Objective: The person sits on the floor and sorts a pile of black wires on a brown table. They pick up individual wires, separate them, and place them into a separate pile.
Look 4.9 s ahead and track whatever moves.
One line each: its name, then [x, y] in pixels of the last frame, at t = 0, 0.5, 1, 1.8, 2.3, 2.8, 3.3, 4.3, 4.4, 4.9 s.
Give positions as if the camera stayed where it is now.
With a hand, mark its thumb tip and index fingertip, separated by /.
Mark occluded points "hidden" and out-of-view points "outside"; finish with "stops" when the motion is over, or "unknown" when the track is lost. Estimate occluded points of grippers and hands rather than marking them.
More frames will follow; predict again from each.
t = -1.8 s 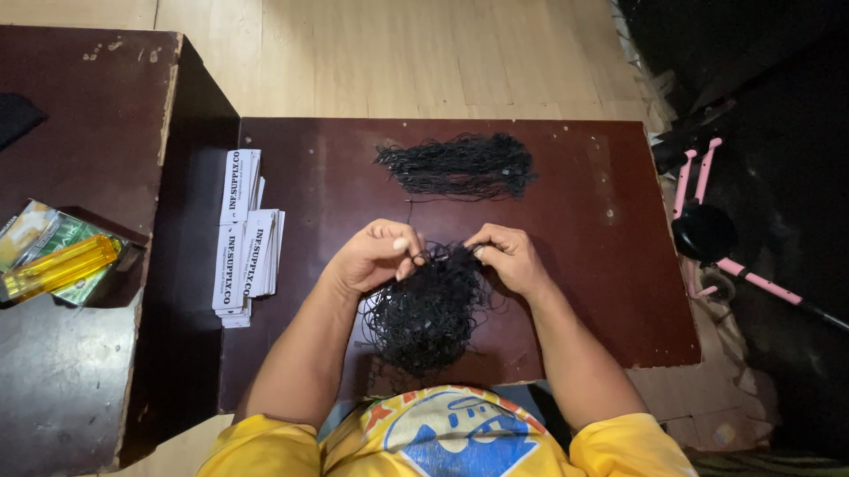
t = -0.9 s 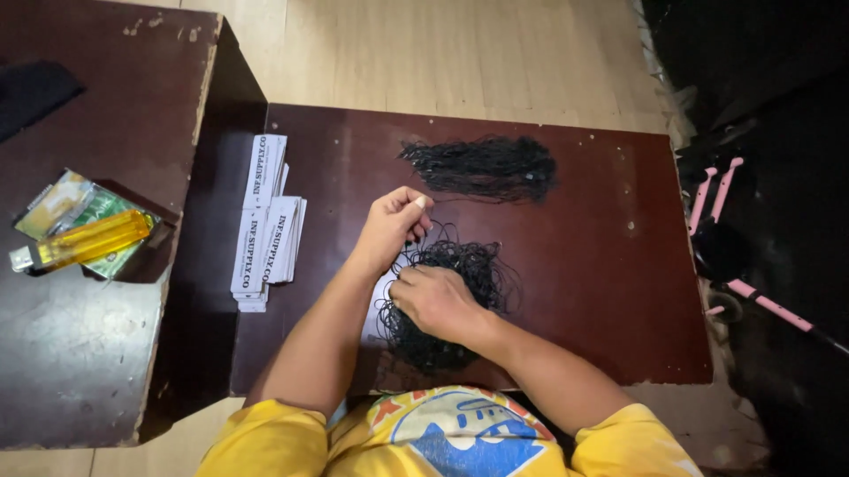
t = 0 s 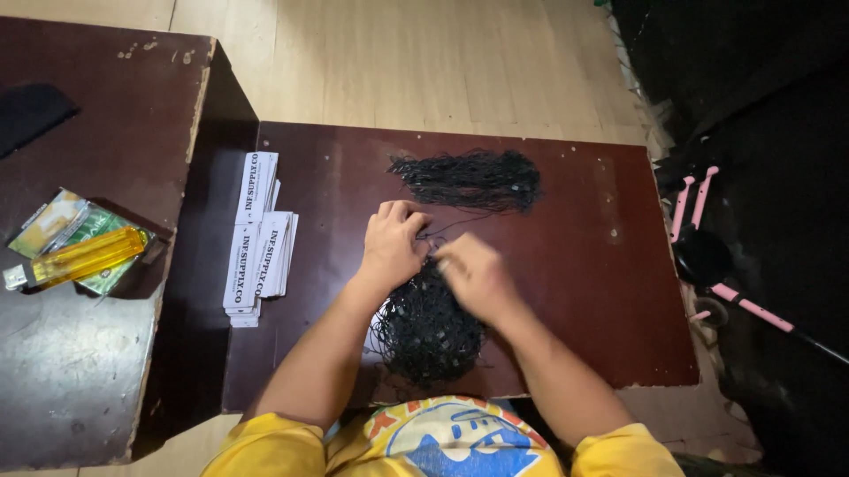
tangled bunch of black wires: [430, 325] [430, 325] [430, 325] [430, 325] [430, 325] [430, 325] [441, 325] [462, 315] stops
single black wire: [454, 223] [452, 214] [447, 205] [447, 203] hidden hidden hidden hidden hidden hidden
left hand: [427, 243]/[429, 223] [434, 255]/[432, 220] [428, 241]/[418, 217] [424, 235]/[416, 200] [420, 230]/[412, 199] [399, 227]/[400, 204] [479, 331]/[484, 271] [462, 289]/[469, 261] [450, 273]/[455, 250] [430, 382]/[460, 299]
right hand: [441, 267]/[435, 261] [461, 234]/[453, 210] [454, 229]/[452, 204] [458, 230]/[458, 208] [466, 225]/[458, 212] [486, 240]/[480, 225] [499, 290]/[507, 284] [514, 240]/[510, 245] [513, 242]/[510, 245] [509, 247]/[507, 248]

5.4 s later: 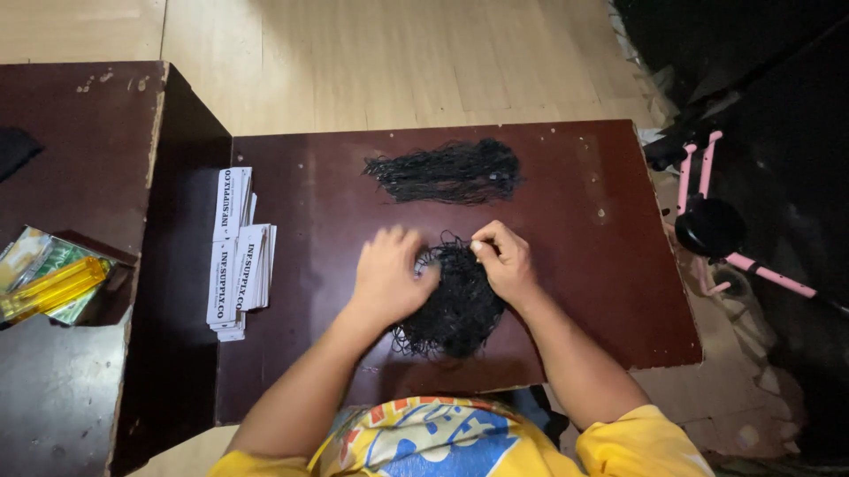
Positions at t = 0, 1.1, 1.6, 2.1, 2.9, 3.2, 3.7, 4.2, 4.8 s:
single black wire: [458, 246] [449, 217] [444, 216] [447, 216] [451, 202] [449, 201] hidden hidden hidden
left hand: [438, 278]/[440, 241] [393, 223]/[385, 221] [385, 225]/[388, 219] [385, 226]/[388, 219] [393, 229]/[397, 212] [395, 229]/[397, 210] [439, 266]/[434, 260] [447, 263]/[448, 253] [471, 308]/[472, 267]
right hand: [474, 243]/[473, 240] [505, 217]/[507, 214] [499, 217]/[495, 203] [515, 213]/[510, 200] [510, 225]/[506, 210] [508, 223]/[502, 207] [483, 242]/[478, 236] [459, 260]/[452, 251] [493, 247]/[482, 239]

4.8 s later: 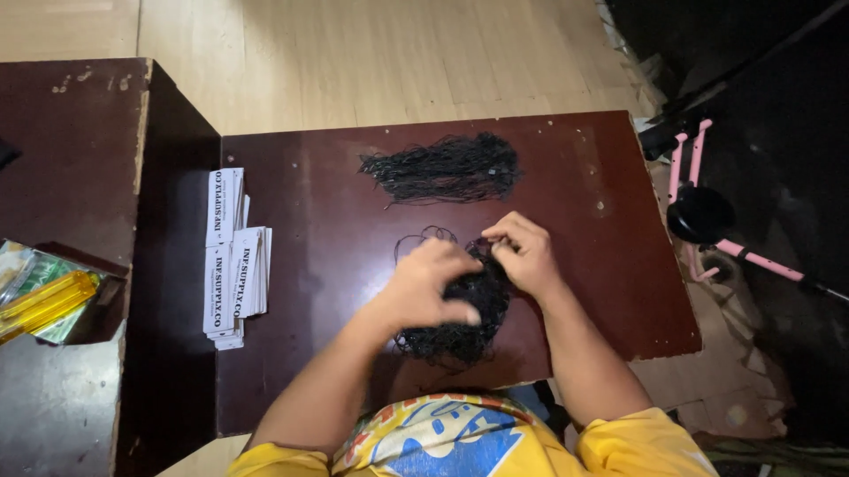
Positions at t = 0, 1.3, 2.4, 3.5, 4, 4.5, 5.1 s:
left hand: [476, 309]/[475, 266] [444, 258]/[449, 249] [459, 273]/[454, 264] [448, 259]/[452, 244] [467, 281]/[461, 274] [451, 263]/[446, 263] [461, 269]/[456, 269]
right hand: [495, 245]/[484, 238] [483, 251]/[480, 249] [470, 252]/[472, 262] [459, 263]/[463, 269] [477, 246]/[472, 244] [488, 240]/[479, 235] [495, 231]/[492, 227]

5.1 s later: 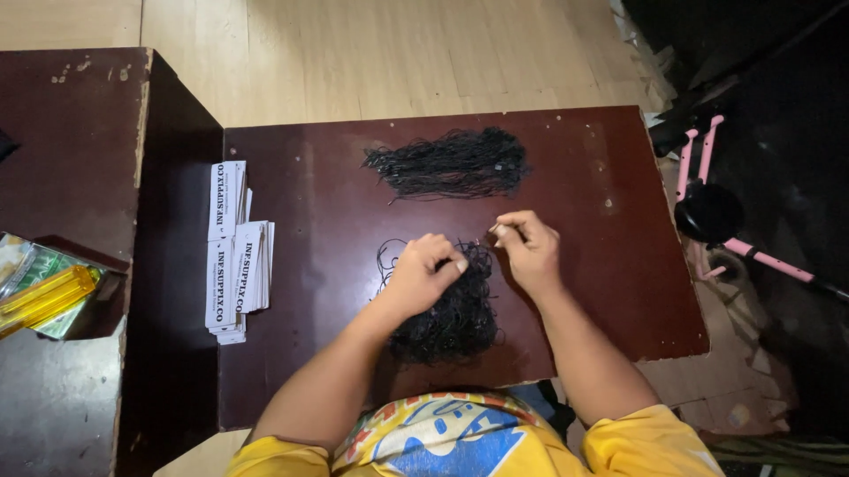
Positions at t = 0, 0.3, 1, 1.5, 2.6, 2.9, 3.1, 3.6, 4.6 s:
single black wire: [479, 244] [475, 237] [470, 221] [455, 216] [456, 211] [456, 200] [457, 200] [455, 198] hidden
left hand: [465, 266]/[460, 265] [451, 253]/[453, 262] [419, 228]/[420, 227] [401, 222]/[393, 223] [407, 232]/[402, 212] [415, 233]/[397, 202] [421, 231]/[398, 200] [418, 228]/[399, 193] [453, 264]/[445, 259]
right hand: [500, 228]/[497, 223] [507, 220]/[505, 218] [528, 208]/[527, 203] [517, 215]/[517, 210] [519, 218]/[514, 209] [513, 219]/[515, 202] [510, 219]/[514, 199] [510, 220]/[518, 193] [464, 254]/[454, 243]

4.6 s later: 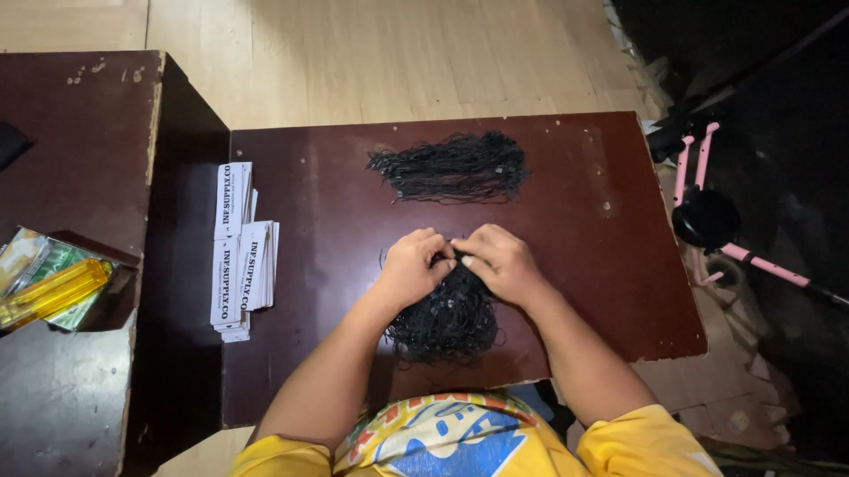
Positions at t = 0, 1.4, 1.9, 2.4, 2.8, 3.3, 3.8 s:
single black wire: hidden [472, 257] [485, 233] [486, 230] [482, 227] [463, 217] [461, 220]
left hand: [454, 265]/[446, 260] [474, 273]/[466, 268] [452, 251]/[454, 254] [450, 254]/[450, 252] [441, 252]/[441, 249] [405, 225]/[399, 224] [402, 227]/[399, 227]
right hand: [465, 255]/[455, 244] [476, 247]/[474, 247] [530, 213]/[525, 215] [543, 208]/[539, 205] [541, 209]/[538, 204] [526, 211]/[527, 209] [518, 219]/[517, 213]

